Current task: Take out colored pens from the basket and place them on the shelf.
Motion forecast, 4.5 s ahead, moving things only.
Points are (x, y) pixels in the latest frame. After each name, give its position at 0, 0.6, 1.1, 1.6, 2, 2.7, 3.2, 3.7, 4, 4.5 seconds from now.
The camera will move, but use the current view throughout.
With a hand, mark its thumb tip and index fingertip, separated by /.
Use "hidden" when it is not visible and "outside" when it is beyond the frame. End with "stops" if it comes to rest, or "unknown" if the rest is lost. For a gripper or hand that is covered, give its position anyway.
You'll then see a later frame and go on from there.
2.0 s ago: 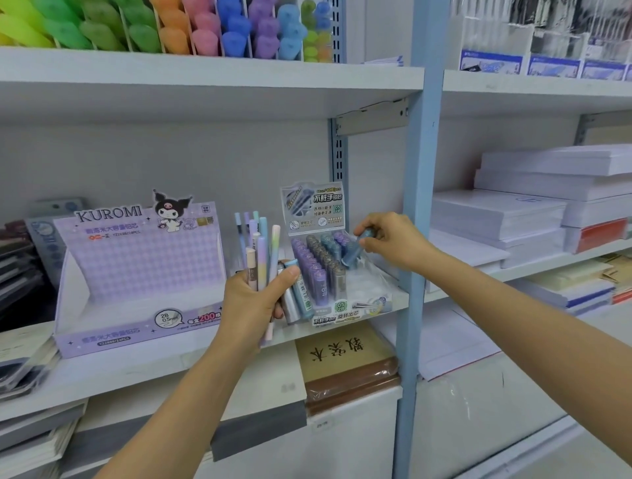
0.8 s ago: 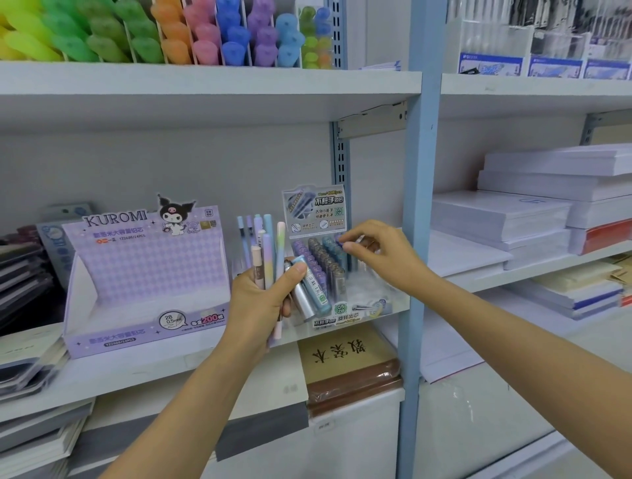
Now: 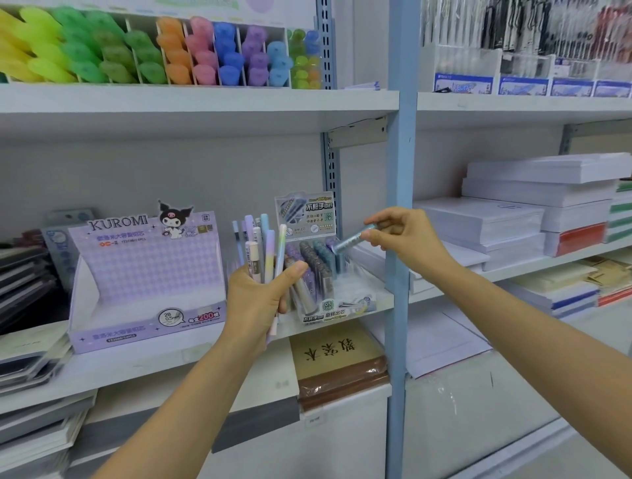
bunch of pastel pens: (267, 265) (264, 268) (267, 268) (268, 263) (270, 269) (275, 273) (274, 273) (272, 277) (269, 277) (220, 297)
blue pencil lead tube: (354, 239) (340, 261) hidden hidden hidden hidden hidden hidden hidden hidden
silver-grey pencil lead tube: (303, 293) (303, 293) (307, 290) (322, 261) (356, 249) (351, 268) (347, 252) (344, 261) (345, 264) hidden
pale pink pen: (279, 264) (277, 266) (280, 267) (282, 260) (283, 269) (287, 272) (286, 272) (285, 275) (282, 276) (282, 253)
left hand: (302, 261)/(291, 268) (297, 262)/(291, 264) (301, 264)/(297, 265) (303, 257)/(298, 254) (300, 256)/(291, 275) (304, 264)/(297, 284) (303, 267)/(296, 284) (302, 271)/(292, 290) (299, 274)/(288, 291) (257, 286)/(259, 294)
right hand: (362, 234)/(364, 222) (335, 258)/(326, 236) (341, 250)/(336, 248) (333, 270)/(330, 255) (357, 238)/(358, 229) (354, 274)/(366, 280) (343, 253)/(351, 242) (339, 248)/(341, 243) (335, 233)/(333, 228) (302, 224)/(298, 221)

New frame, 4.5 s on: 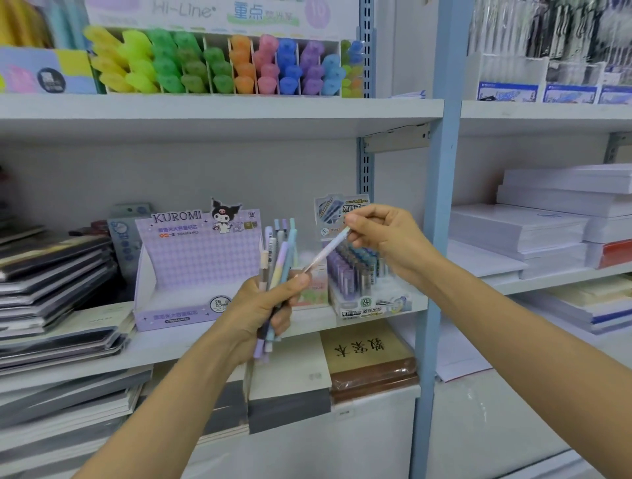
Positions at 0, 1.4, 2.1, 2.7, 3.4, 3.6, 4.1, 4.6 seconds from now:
bunch of pastel pens: (274, 286) (270, 258) (252, 257) (256, 254) (255, 253) (256, 251) (255, 258) (225, 233)
pale pink pen: (327, 250) (332, 264) (313, 229) (305, 240) (298, 248) (299, 249) (296, 245) (296, 245)
light blue pen: hidden (281, 252) (262, 244) (267, 244) (266, 241) (269, 238) (278, 246) (281, 243)
purple-yellow gradient pen: hidden hidden hidden hidden hidden hidden (263, 246) (237, 228)
left hand: (309, 277)/(306, 286) (286, 263)/(285, 270) (275, 257)/(272, 268) (280, 261)/(274, 258) (279, 261)/(276, 258) (280, 255)/(278, 257) (281, 247)/(281, 262) (256, 219)/(252, 236)
right hand: (347, 223)/(344, 221) (331, 250)/(329, 236) (315, 219)/(320, 209) (302, 231)/(305, 221) (292, 224)/(295, 223) (296, 224)/(296, 222) (288, 204)/(282, 204) (297, 251)/(289, 246)

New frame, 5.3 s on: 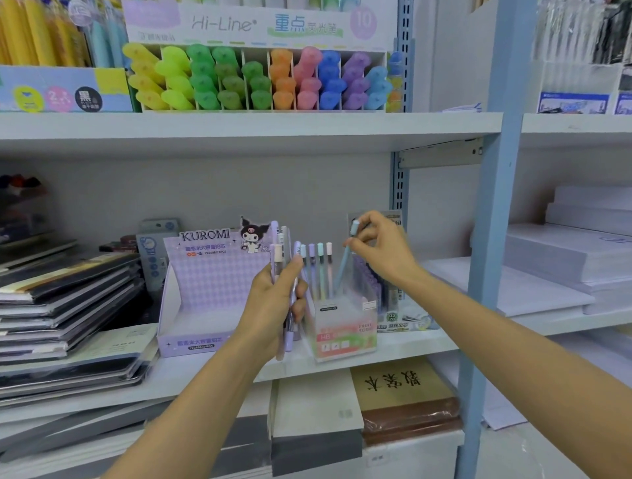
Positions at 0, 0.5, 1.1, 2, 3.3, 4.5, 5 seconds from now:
bunch of pastel pens: (283, 277) (292, 281) (291, 280) (243, 267) (280, 277) (321, 297) (305, 282)
light blue pen: (346, 257) (339, 263) (340, 269) (341, 272) (341, 272) hidden hidden
purple-yellow gradient pen: (293, 291) (301, 290) (299, 290) (301, 253) (346, 270) hidden hidden
left hand: (299, 256)/(304, 266) (309, 268)/(319, 273) (307, 270)/(317, 276) (280, 251)/(282, 260) (302, 271)/(306, 291) (340, 302)/(339, 305) (329, 290)/(326, 298)
right hand: (348, 240)/(355, 231) (336, 250)/(342, 238) (343, 244)/(342, 241) (352, 251)/(346, 255) (347, 238)/(347, 238) (322, 251)/(328, 258) (338, 241)/(331, 237)

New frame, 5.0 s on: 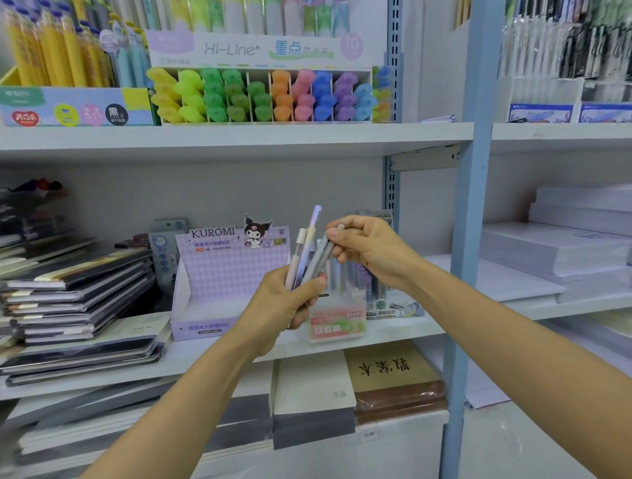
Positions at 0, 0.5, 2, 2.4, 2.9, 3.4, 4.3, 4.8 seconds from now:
bunch of pastel pens: (301, 271) (251, 256) (274, 237) (274, 250) (279, 255) (283, 252) (285, 246) (275, 254)
dark grey pen: (324, 257) (323, 258) (334, 241) (332, 261) (331, 268) stops
grey-green pen: hidden (261, 253) (287, 233) (287, 256) (295, 259) (317, 260) (331, 269) (325, 245)
purple-yellow gradient pen: (307, 245) (246, 234) (273, 220) (270, 233) (275, 239) (282, 235) (290, 227) (286, 236)
lavender pen: hidden hidden (278, 229) (278, 245) (283, 248) (292, 247) (292, 237) (277, 247)
beige pen with white cap: (295, 262) (243, 254) (266, 236) (265, 253) (269, 257) (277, 255) (278, 242) (266, 250)
left hand: (322, 277)/(320, 284) (279, 252)/(276, 257) (290, 231)/(304, 242) (289, 253)/(302, 254) (297, 258)/(304, 261) (303, 250)/(313, 264) (315, 255)/(308, 262) (281, 253)/(281, 264)
right hand: (330, 235)/(324, 232) (330, 271)/(322, 269) (344, 196)/(343, 199) (333, 230)/(332, 233) (327, 243)/(329, 242) (336, 233)/(329, 232) (304, 238)/(296, 240) (335, 217)/(339, 218)

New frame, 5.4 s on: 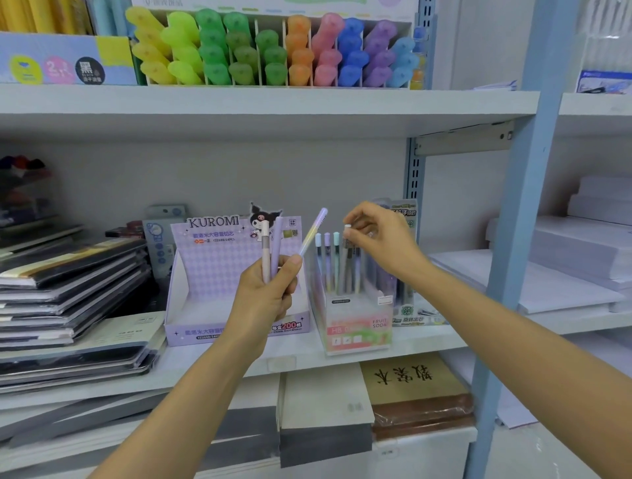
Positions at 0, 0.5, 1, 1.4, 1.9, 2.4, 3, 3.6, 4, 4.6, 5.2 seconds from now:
bunch of pastel pens: (275, 267) (280, 269) (252, 250) (295, 246) (287, 258) (282, 272) (294, 270) hidden hidden hidden hidden
purple-yellow gradient pen: (309, 239) (324, 249) (312, 246) (357, 276) (340, 250) (325, 262) (335, 265) stops
lavender pen: (275, 252) (285, 257) (254, 238) (302, 236) (294, 250) (294, 257) (311, 259) (312, 250) (352, 262) (341, 262) (336, 259)
beige pen with white cap: (266, 257) (274, 258) (244, 244) (288, 235) (278, 252) (274, 263) (289, 257) (240, 236) (295, 229) (293, 243) (295, 249)
left hand: (296, 257)/(294, 268) (309, 263)/(303, 275) (294, 238)/(296, 236) (334, 248)/(332, 241) (288, 254)/(306, 259) (289, 266)/(305, 272) (303, 261)/(321, 272) (293, 243)/(294, 238) (341, 249)/(338, 244) (295, 252)/(309, 259) (296, 262)/(302, 271)
right hand: (345, 230)/(347, 223) (344, 220)/(332, 210) (352, 257)/(342, 254) (325, 230)/(315, 228) (351, 218)/(347, 219) (324, 231)/(327, 228) (327, 227)/(317, 221) (355, 265)/(348, 260) (325, 235)/(315, 229) (347, 229)/(347, 227) (338, 224)/(339, 224)

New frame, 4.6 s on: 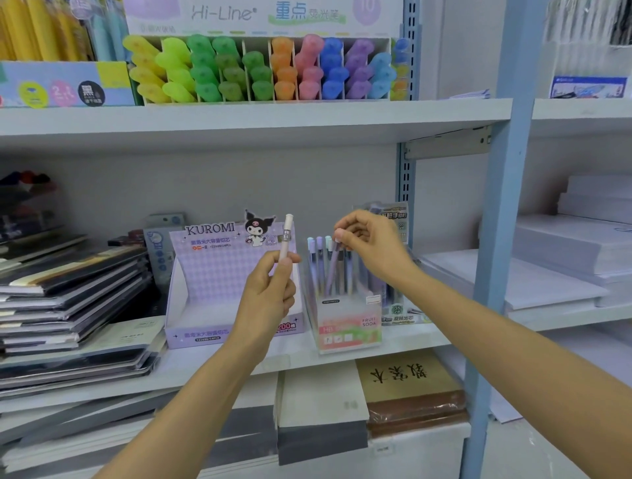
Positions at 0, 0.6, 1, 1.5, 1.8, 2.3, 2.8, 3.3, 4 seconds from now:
lavender pen: (332, 265) (327, 262) (323, 267) (319, 265) (316, 263) (316, 263) (316, 263) hidden hidden
beige pen with white cap: (284, 247) (287, 253) (294, 253) (321, 252) (368, 237) (360, 263) (354, 269) (353, 275) hidden
left hand: (285, 256)/(300, 262) (288, 266)/(293, 274) (291, 269)/(302, 271) (315, 268)/(324, 269) (339, 312)/(339, 280) (334, 331)/(345, 291) (340, 335)/(344, 289) outside outside
right hand: (337, 232)/(337, 231) (328, 228)/(329, 228) (318, 236)/(323, 235) (328, 228)/(316, 224) (385, 204)/(379, 212) (357, 236)/(356, 243) (357, 244)/(354, 234) outside outside

